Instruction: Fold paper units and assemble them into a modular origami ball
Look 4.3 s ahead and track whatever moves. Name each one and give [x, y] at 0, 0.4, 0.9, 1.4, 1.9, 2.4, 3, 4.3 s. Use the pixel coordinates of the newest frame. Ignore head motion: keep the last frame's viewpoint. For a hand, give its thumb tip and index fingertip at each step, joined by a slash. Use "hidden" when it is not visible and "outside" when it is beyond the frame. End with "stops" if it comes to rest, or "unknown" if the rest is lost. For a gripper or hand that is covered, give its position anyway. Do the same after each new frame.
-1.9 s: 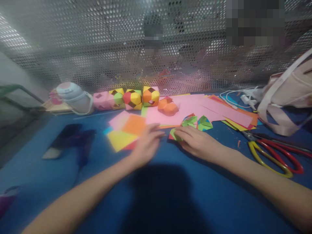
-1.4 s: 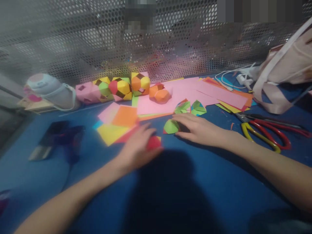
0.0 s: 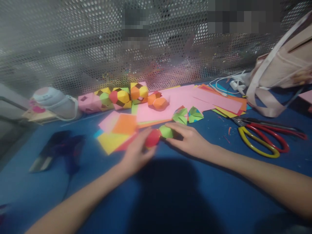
green folded paper unit: [166, 132] [164, 134] [162, 137] [160, 141] [159, 141] [160, 140] [156, 135] [156, 135]
red and yellow folded paper unit: [153, 138] [153, 138] [152, 137] [149, 137] [152, 134] hidden hidden [149, 127]
pink and green folded paper unit: [180, 116] [180, 116] [180, 116] [180, 116] [180, 116] [180, 116] [174, 127] [153, 174]
blue and orange folded paper unit: hidden hidden hidden hidden hidden hidden [167, 131] [153, 155]
left hand: [153, 146]/[152, 130] [153, 147]/[152, 130] [153, 145]/[153, 127] [151, 144]/[148, 130] [157, 143]/[156, 132] [160, 147]/[160, 131] [149, 140]/[152, 132] [147, 145]/[149, 139]
right hand: [167, 138]/[162, 127] [167, 141]/[161, 128] [166, 145]/[160, 132] [167, 142]/[159, 138] [167, 138]/[162, 135] [184, 114]/[179, 108] [179, 117]/[174, 117] [157, 171]/[154, 169]

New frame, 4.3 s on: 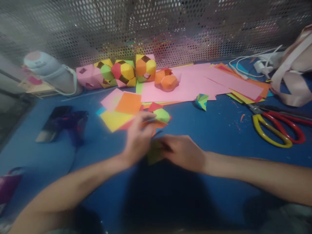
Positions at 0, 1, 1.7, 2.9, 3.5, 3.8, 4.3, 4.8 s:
pink and green folded paper unit: [156, 152] [183, 141] [187, 140] [189, 140] [185, 139] [184, 140] [184, 140] [186, 143]
blue and orange folded paper unit: [157, 135] hidden [165, 145] [169, 140] [172, 139] [172, 141] [169, 137] [170, 139]
left hand: [152, 124]/[155, 118] [168, 166]/[175, 144] [162, 153]/[166, 137] [167, 150]/[173, 132] [169, 150]/[179, 130] [170, 150]/[178, 131] [163, 124]/[164, 110] [166, 121]/[170, 113]
right hand: [160, 150]/[157, 148] [202, 152]/[198, 144] [192, 150]/[184, 134] [195, 150]/[184, 134] [188, 151]/[177, 131] [188, 152]/[175, 133] [186, 151]/[176, 127] [195, 138]/[168, 141]

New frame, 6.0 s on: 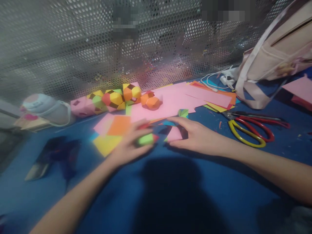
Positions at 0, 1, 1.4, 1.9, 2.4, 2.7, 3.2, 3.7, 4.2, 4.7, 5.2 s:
green folded paper unit: [146, 139] [145, 149] [147, 146] [150, 145] [152, 148] [153, 149] [152, 149] [151, 152] [152, 154] stops
red and yellow folded paper unit: [144, 127] [143, 133] [146, 132] [148, 134] [150, 135] [151, 136] [150, 138] [149, 138] [147, 139] stops
pink and green folded paper unit: [174, 135] [172, 143] [170, 143] [169, 141] [168, 141] [166, 144] [167, 147] [166, 149] stops
blue and orange folded paper unit: [168, 124] [165, 130] [164, 129] [164, 130] [162, 131] [160, 133] [161, 135] stops
left hand: [151, 146]/[155, 132] [149, 150]/[153, 137] [150, 150]/[152, 133] [153, 150]/[157, 132] [154, 150]/[155, 131] [152, 143]/[152, 129] [156, 146]/[154, 130] [148, 136]/[150, 131] [150, 137]/[150, 130] [149, 141]/[148, 132] [150, 142]/[148, 133]
right hand: [171, 142]/[164, 120] [168, 152]/[162, 126] [166, 152]/[161, 126] [166, 147]/[160, 125] [165, 148]/[160, 127] [164, 151]/[159, 130] [163, 155]/[158, 134] [163, 155]/[158, 135] [163, 155]/[157, 134] [162, 155]/[157, 137] [161, 156]/[156, 138]

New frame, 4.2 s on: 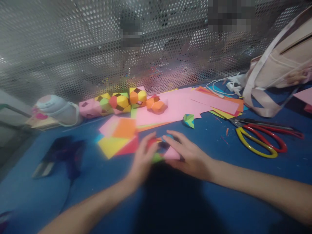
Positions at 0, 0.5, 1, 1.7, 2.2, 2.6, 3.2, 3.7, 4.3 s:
green folded paper unit: [156, 158] [158, 159] [158, 159] [157, 161] [158, 159] [160, 152] [158, 150] [155, 147] [152, 151]
red and yellow folded paper unit: [152, 142] [151, 144] [153, 144] [154, 143] [156, 142] [159, 139] [160, 140] [160, 148] [159, 159]
pink and green folded paper unit: [171, 154] [172, 155] [171, 156] [170, 158] [170, 156] [176, 146] [173, 146] [168, 142] [161, 134]
blue and orange folded paper unit: [168, 138] [169, 138] [168, 139] [168, 141] [168, 138] [168, 137] hidden hidden [170, 144]
left hand: [156, 141]/[155, 134] [155, 145]/[154, 136] [156, 146]/[154, 137] [153, 143]/[155, 135] [157, 145]/[158, 135] [165, 158]/[158, 134] [165, 151]/[158, 134] [159, 142]/[159, 137] [155, 136]/[156, 132]
right hand: [168, 160]/[163, 138] [168, 160]/[163, 141] [167, 161]/[162, 142] [165, 169]/[160, 142] [164, 165]/[160, 140] [169, 153]/[166, 134] [169, 146]/[165, 133] [170, 142]/[163, 133] [169, 135]/[162, 133]

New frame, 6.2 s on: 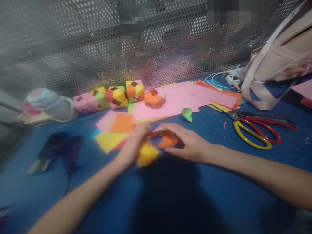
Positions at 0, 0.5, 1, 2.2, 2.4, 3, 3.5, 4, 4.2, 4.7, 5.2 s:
green folded paper unit: [147, 135] [153, 140] [152, 146] [147, 153] [146, 152] [147, 150] [146, 150] [147, 150] [146, 150] [147, 150] [148, 151]
red and yellow folded paper unit: [147, 155] [154, 153] hidden [155, 149] [154, 148] [153, 147] [153, 147] [153, 146] [152, 147] [153, 147] hidden
pink and green folded paper unit: [159, 129] [162, 133] [164, 137] [167, 138] [165, 142] [164, 142] [165, 141] [164, 142] [164, 140] [163, 143] [162, 146]
blue and orange folded paper unit: [168, 139] [164, 143] [165, 146] [164, 148] [164, 148] [162, 149] [161, 150] [161, 150] [160, 150] hidden hidden
left hand: [146, 126]/[152, 129] [155, 140]/[160, 130] [159, 150]/[149, 132] [154, 155]/[153, 144] [153, 154]/[152, 144] [154, 152]/[151, 142] [153, 151]/[151, 142] [154, 152]/[151, 142] [154, 151]/[151, 142] [155, 152]/[152, 143] [158, 154]/[154, 142]
right hand: [167, 150]/[159, 127] [172, 142]/[161, 137] [173, 148]/[165, 142] [174, 146]/[169, 139] [174, 150]/[168, 144] [172, 150]/[165, 144] [171, 148]/[168, 141] [170, 149]/[166, 142] [171, 147]/[168, 140] [171, 151]/[166, 144] [170, 156]/[161, 144]

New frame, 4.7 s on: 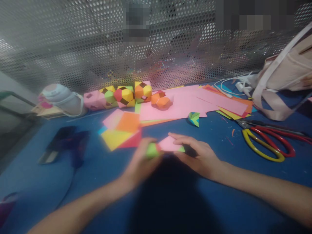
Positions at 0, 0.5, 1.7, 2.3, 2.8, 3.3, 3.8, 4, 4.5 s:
green folded paper unit: [152, 150] [153, 152] [152, 151] [152, 151] [151, 150] [154, 144] [154, 143] [156, 135] [163, 131]
red and yellow folded paper unit: [159, 148] hidden hidden hidden hidden [157, 162] [155, 160] [155, 160] [157, 161]
pink and green folded paper unit: [170, 144] [169, 148] [167, 150] [166, 150] [166, 150] [170, 143] [170, 142] [173, 137] [179, 132]
left hand: [160, 153]/[158, 144] [163, 156]/[159, 143] [162, 157]/[162, 145] [160, 158]/[162, 143] [162, 159]/[156, 137] [158, 150]/[158, 137] [158, 155]/[159, 135] [144, 138]/[147, 127] [151, 158]/[153, 159]
right hand: [177, 153]/[173, 146] [175, 158]/[168, 146] [173, 162]/[164, 142] [173, 163]/[163, 144] [172, 164]/[163, 143] [172, 155]/[166, 134] [173, 155]/[167, 134] [175, 150]/[171, 129] [181, 144]/[180, 126]

